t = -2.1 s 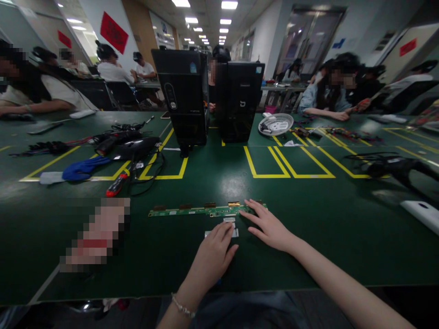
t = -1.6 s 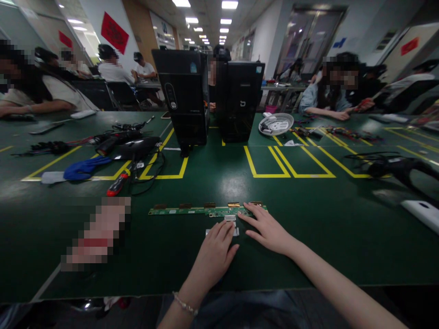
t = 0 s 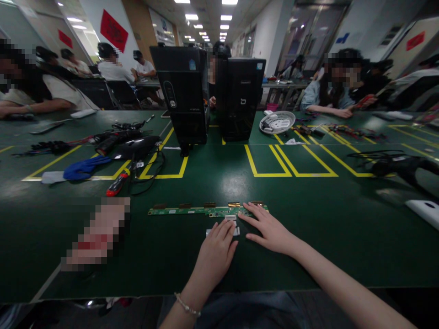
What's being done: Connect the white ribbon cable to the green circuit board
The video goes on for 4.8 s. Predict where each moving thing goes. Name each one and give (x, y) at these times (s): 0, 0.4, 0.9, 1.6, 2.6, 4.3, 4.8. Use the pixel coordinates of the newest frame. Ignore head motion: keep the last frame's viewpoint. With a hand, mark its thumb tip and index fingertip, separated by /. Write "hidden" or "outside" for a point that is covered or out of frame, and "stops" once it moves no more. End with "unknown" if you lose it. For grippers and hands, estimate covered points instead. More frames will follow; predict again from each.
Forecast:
long green circuit board: (209, 210) (209, 210) (209, 210) (209, 210) (211, 210) (374, 201) (379, 205)
white ribbon cable with blue tip: (222, 238) (222, 237) (221, 237) (222, 238) (219, 242) (353, 201) (359, 215)
left hand: (234, 240)/(237, 225) (238, 242)/(236, 225) (237, 244)/(237, 226) (237, 238)/(238, 220) (194, 235)/(197, 224) stops

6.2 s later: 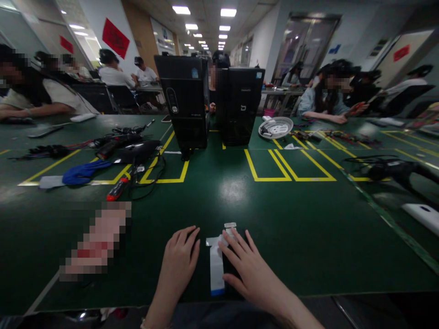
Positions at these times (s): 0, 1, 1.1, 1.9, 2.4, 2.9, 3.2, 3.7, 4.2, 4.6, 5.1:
long green circuit board: (379, 209) (379, 209) (379, 209) (310, 199) (279, 195) (220, 206) (212, 215) stops
white ribbon cable with blue tip: (218, 251) (218, 250) (218, 250) (218, 250) (218, 250) (218, 250) (218, 250) (221, 247) (224, 244) stops
left hand: (197, 241)/(200, 229) (197, 240)/(200, 229) (197, 241)/(200, 229) (197, 240)/(200, 228) (197, 240)/(200, 228) (197, 240)/(201, 229) (204, 242)/(209, 231) (233, 248)/(236, 234) (238, 249)/(240, 233) stops
right hand: (224, 276)/(216, 245) (375, 235)/(394, 241) (374, 236)/(393, 240) unknown

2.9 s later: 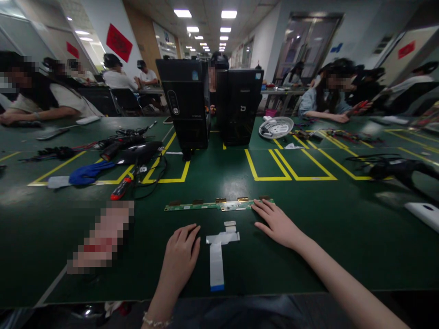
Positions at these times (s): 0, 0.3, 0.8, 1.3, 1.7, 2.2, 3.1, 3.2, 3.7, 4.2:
long green circuit board: (219, 205) (212, 213) stops
white ribbon cable with blue tip: (218, 248) (218, 248) (221, 245) (224, 242) stops
left hand: (197, 238)/(201, 227) (204, 240)/(209, 230) (233, 245)/(236, 232) (238, 247)/(239, 231) (237, 245)/(240, 230) (237, 244)/(239, 230) (236, 243)/(239, 229) (235, 243)/(239, 229) (233, 241)/(239, 228) (235, 245)/(239, 225)
right hand: (255, 224)/(251, 205) (249, 236)/(245, 214) (250, 231)/(241, 216) unknown

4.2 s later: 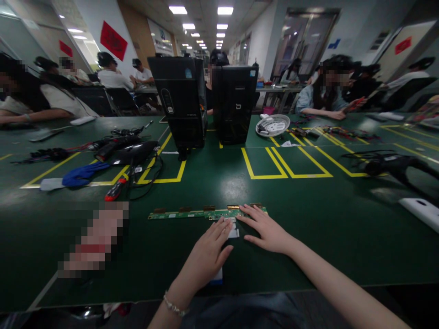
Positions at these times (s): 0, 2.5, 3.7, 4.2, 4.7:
long green circuit board: (208, 213) hidden (362, 201) stops
white ribbon cable with blue tip: (220, 241) hidden (342, 201) stops
left hand: (230, 245)/(234, 224) (193, 241)/(198, 227) stops

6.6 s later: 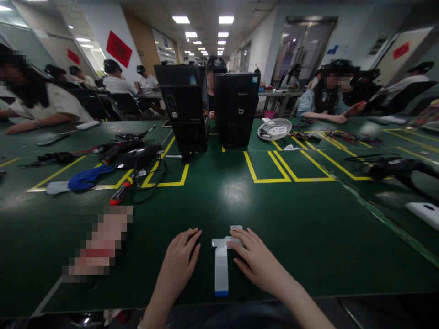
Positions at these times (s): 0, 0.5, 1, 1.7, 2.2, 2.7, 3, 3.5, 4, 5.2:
long green circuit board: (375, 212) (375, 212) (372, 208) (358, 201) (352, 205) (318, 208) (267, 205) (221, 212) (211, 216) (211, 219)
left hand: (197, 244)/(202, 231) (198, 245)/(202, 231) (198, 244)/(202, 232) (198, 245)/(202, 232) (197, 245)/(202, 232) (198, 244)/(201, 232) (198, 244)/(202, 232) (198, 244)/(202, 231) (199, 244)/(204, 232) (242, 261)/(241, 237)
right hand: (240, 258)/(227, 245) (274, 234)/(265, 221) (381, 212)/(379, 213) (362, 213)/(368, 212) (360, 215)/(363, 211) (318, 217)/(318, 206) (274, 220)/(271, 203) (229, 233)/(227, 210) (253, 228)/(244, 216) (250, 243)/(241, 222)

